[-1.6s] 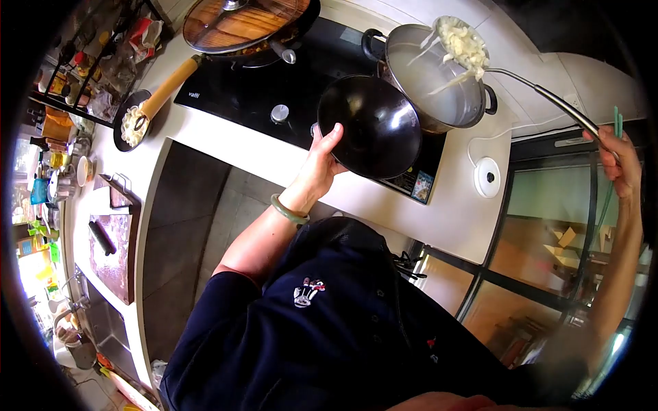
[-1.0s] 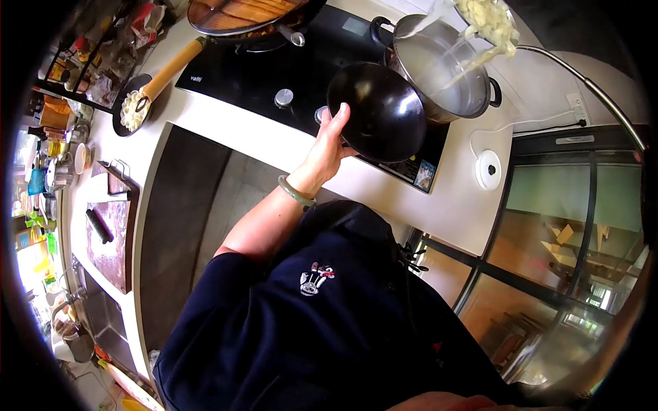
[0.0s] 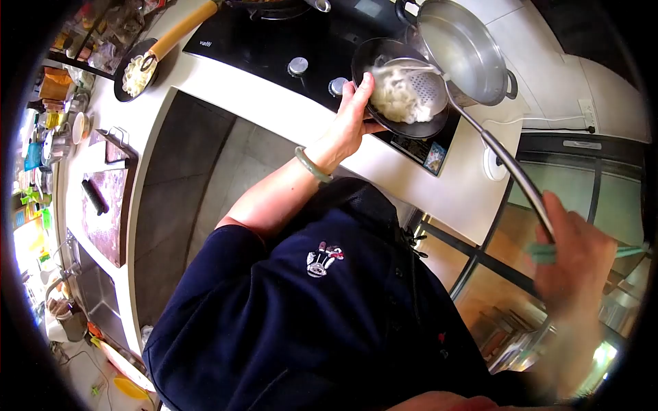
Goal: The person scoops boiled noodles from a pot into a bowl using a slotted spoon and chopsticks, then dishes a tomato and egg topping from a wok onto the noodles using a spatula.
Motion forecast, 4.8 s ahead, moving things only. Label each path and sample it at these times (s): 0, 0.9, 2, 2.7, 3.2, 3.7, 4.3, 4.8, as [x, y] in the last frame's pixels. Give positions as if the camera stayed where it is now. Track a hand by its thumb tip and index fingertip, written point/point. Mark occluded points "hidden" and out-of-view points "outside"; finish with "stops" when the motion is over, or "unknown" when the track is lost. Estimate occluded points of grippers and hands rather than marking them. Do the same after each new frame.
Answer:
metal slotted spoon: [461, 109] [534, 64] [491, 89] [491, 83] [507, 83] [520, 79] stops
pair of teal chopsticks: [586, 252] [614, 213] [550, 102] [562, 152] [583, 172] [598, 179] stops
boiled white noodles: [399, 96] [397, 89] [411, 88] [411, 88] [408, 88] [400, 88] stops
left hand: [369, 75]/[361, 84] [370, 79]/[366, 80] [372, 82]/[381, 85] [373, 81]/[384, 86] [374, 79]/[384, 84] [366, 78]/[378, 84] [370, 83]/[370, 82] [371, 84]/[368, 84]
right hand: [551, 227]/[550, 196] [597, 186]/[602, 161] [541, 114]/[541, 107] [549, 123]/[542, 123] [576, 137]/[567, 138] [594, 139]/[584, 138] [597, 142]/[588, 139] unknown

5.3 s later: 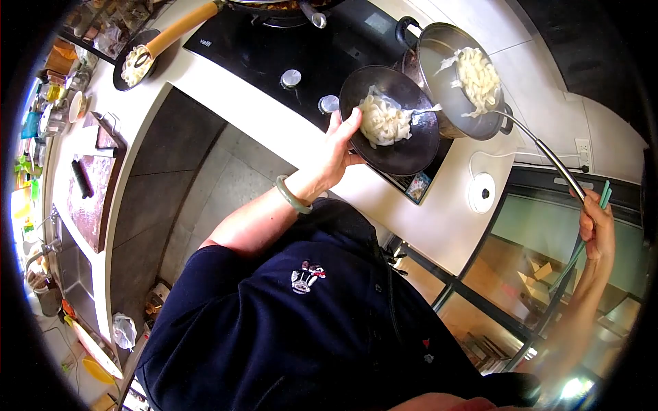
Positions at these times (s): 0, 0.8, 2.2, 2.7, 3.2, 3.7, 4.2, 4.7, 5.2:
metal slotted spoon: [519, 124] [519, 125] [472, 137] [519, 136] [494, 133] [504, 138] [537, 110] [503, 103] [476, 116]
pair of teal chopsticks: [584, 236] [585, 237] [538, 324] [565, 225] [557, 172] [566, 198] [575, 230] [532, 148] [533, 181]
boiled white noodles: [385, 119] [385, 120] [383, 123] [388, 123] [399, 123] [399, 124] [392, 123] [383, 118] [381, 116]
left hand: [356, 111]/[356, 107] [356, 112]/[351, 108] [354, 110]/[357, 108] [355, 111]/[359, 107] [361, 112]/[368, 114] [359, 112]/[367, 114] [344, 117]/[360, 116] [334, 118]/[352, 114] [332, 116]/[350, 112]
right hand: [589, 195]/[579, 193] [589, 196]/[580, 192] [515, 292]/[527, 264] [551, 216]/[559, 199] [542, 181]/[542, 170] [563, 226]/[566, 205] [566, 213]/[576, 191] [528, 153]/[533, 140] [520, 153]/[513, 152]

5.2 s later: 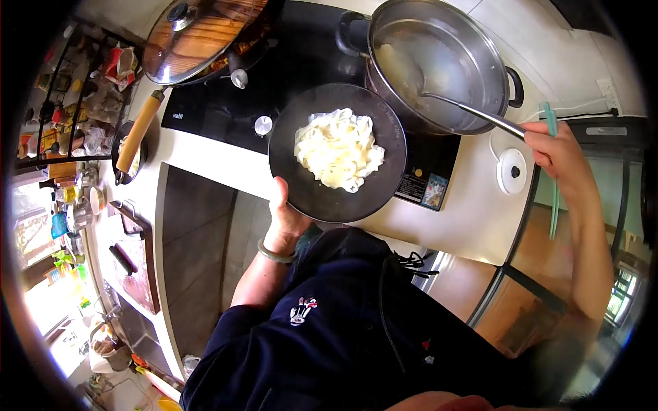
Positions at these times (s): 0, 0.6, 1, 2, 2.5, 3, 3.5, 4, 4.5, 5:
black bowl: [337, 153] [341, 151] [341, 150] [338, 153] [337, 154] [336, 155] [336, 156] [336, 154] [334, 153] [320, 156]
metal slotted spoon: [458, 103] [483, 96] [511, 85] [533, 75] [531, 77] [533, 78] [536, 76] [540, 76] [525, 112] [379, 199]
pair of teal chopsticks: [555, 173] [585, 192] [616, 211] [641, 247] [639, 243] [641, 246] [641, 243] hidden hidden [464, 393]
boiled white noodles: [338, 149] [341, 147] [340, 148] [334, 153] [333, 155] [331, 155] [331, 157] [330, 156] [329, 156] [317, 162]
left hand: [274, 180]/[308, 154] [277, 173]/[310, 149] [277, 171]/[312, 150] [282, 166]/[310, 148] [275, 168]/[311, 147] [276, 169]/[312, 149] [279, 167]/[311, 149] [278, 164]/[312, 148] [281, 165]/[308, 143] [270, 164]/[302, 143]
right hand: [529, 138]/[521, 136] [572, 143]/[567, 140] [613, 150]/[604, 145] unknown

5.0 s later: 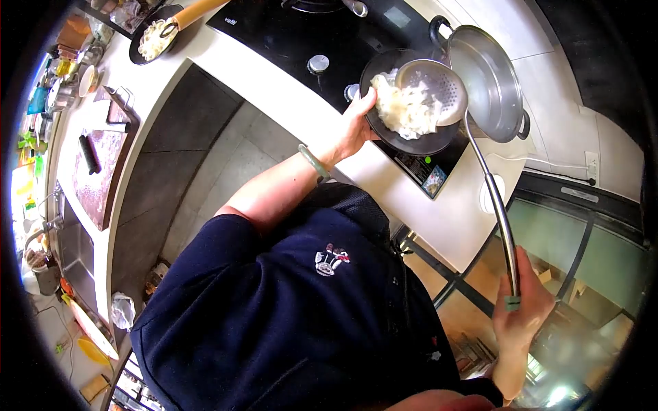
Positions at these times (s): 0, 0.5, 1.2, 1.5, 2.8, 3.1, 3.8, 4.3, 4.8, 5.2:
metal slotted spoon: [473, 142] [537, 129] [527, 110] [513, 131] [531, 121] [538, 122] [541, 126] stops
pair of teal chopsticks: [512, 302] [573, 277] [579, 173] [572, 148] [580, 214] [586, 231] [587, 233] [587, 232] [591, 237] [597, 278]
right hand: [511, 279]/[522, 252] [559, 256]/[570, 238] [558, 166]/[555, 142] [561, 155]/[561, 150] [583, 174]/[575, 171] [594, 187]/[586, 182] [598, 189]/[590, 184] [598, 188]/[589, 185] [602, 193]/[593, 188] [606, 252]/[605, 235]

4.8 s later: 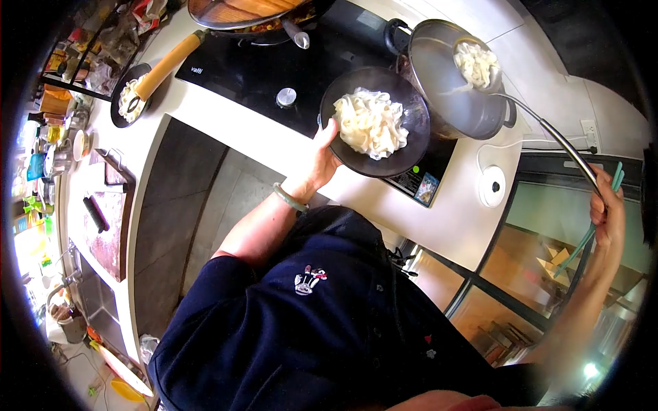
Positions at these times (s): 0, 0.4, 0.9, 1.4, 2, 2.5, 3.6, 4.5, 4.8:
metal slotted spoon: [529, 110] [523, 114] [465, 137] [523, 112] [490, 103] [481, 126] [494, 120] [494, 100] [509, 96]
pair of teal chopsticks: [595, 224] [604, 273] [543, 321] [569, 200] [526, 143] [540, 192] [559, 149] [554, 172] [575, 182]
left hand: [328, 119]/[351, 116] [327, 118]/[351, 116] [326, 119]/[353, 115] [330, 123]/[348, 116] [327, 130]/[340, 119] [330, 127]/[343, 118] [327, 131]/[337, 122] [331, 131]/[343, 124] [332, 131]/[347, 124]
right hand: [602, 174]/[592, 169] [612, 244]/[610, 221] [514, 293]/[525, 265] [558, 198]/[562, 180] [519, 144]/[521, 135] [533, 160]/[523, 158] [547, 152]/[545, 140] [547, 129]/[539, 131] [570, 136]/[562, 137]

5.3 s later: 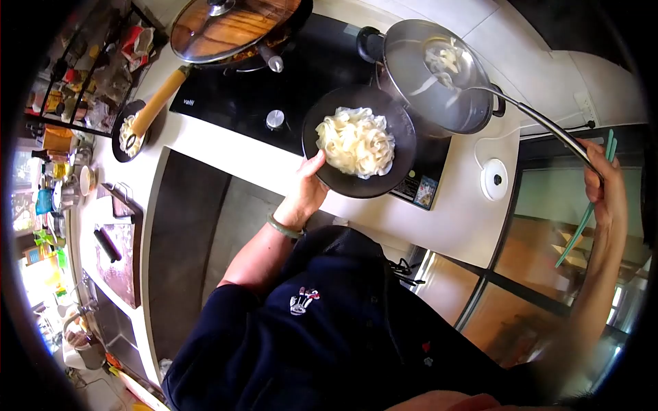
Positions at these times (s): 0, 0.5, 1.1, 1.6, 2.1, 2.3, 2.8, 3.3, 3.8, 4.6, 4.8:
black bowl: [359, 142] [357, 142] [353, 145] [351, 144] [344, 141] [346, 141] [345, 140] [344, 139] [344, 137] [348, 138] [349, 139]
metal slotted spoon: [504, 97] [499, 98] [479, 122] [446, 138] [497, 105] [496, 96] [493, 92] [471, 118] [484, 95] [499, 98] [502, 102]
pair of teal chopsticks: [593, 200] [585, 203] [576, 274] [527, 315] [551, 195] [551, 163] [549, 146] [548, 161] [544, 163] [574, 189] [579, 196]
boiled white noodles: [356, 142] [353, 144] [349, 148] [345, 144] [337, 145] [339, 143] [341, 141] [342, 138] [344, 136] stops
left hand: [321, 152]/[335, 141] [318, 151]/[335, 144] [313, 149]/[336, 142] [312, 152]/[322, 137] [307, 155]/[308, 129] [310, 157]/[322, 140] unknown
right hand: [591, 144]/[581, 142] [586, 139]/[577, 140] [581, 249]/[579, 223] [502, 288]/[509, 271] [562, 207]/[565, 189] [545, 163]/[547, 145] [535, 141]/[532, 125] [528, 126]/[523, 129] [536, 119]/[527, 120] [571, 134]/[562, 135] [576, 140]/[566, 140]

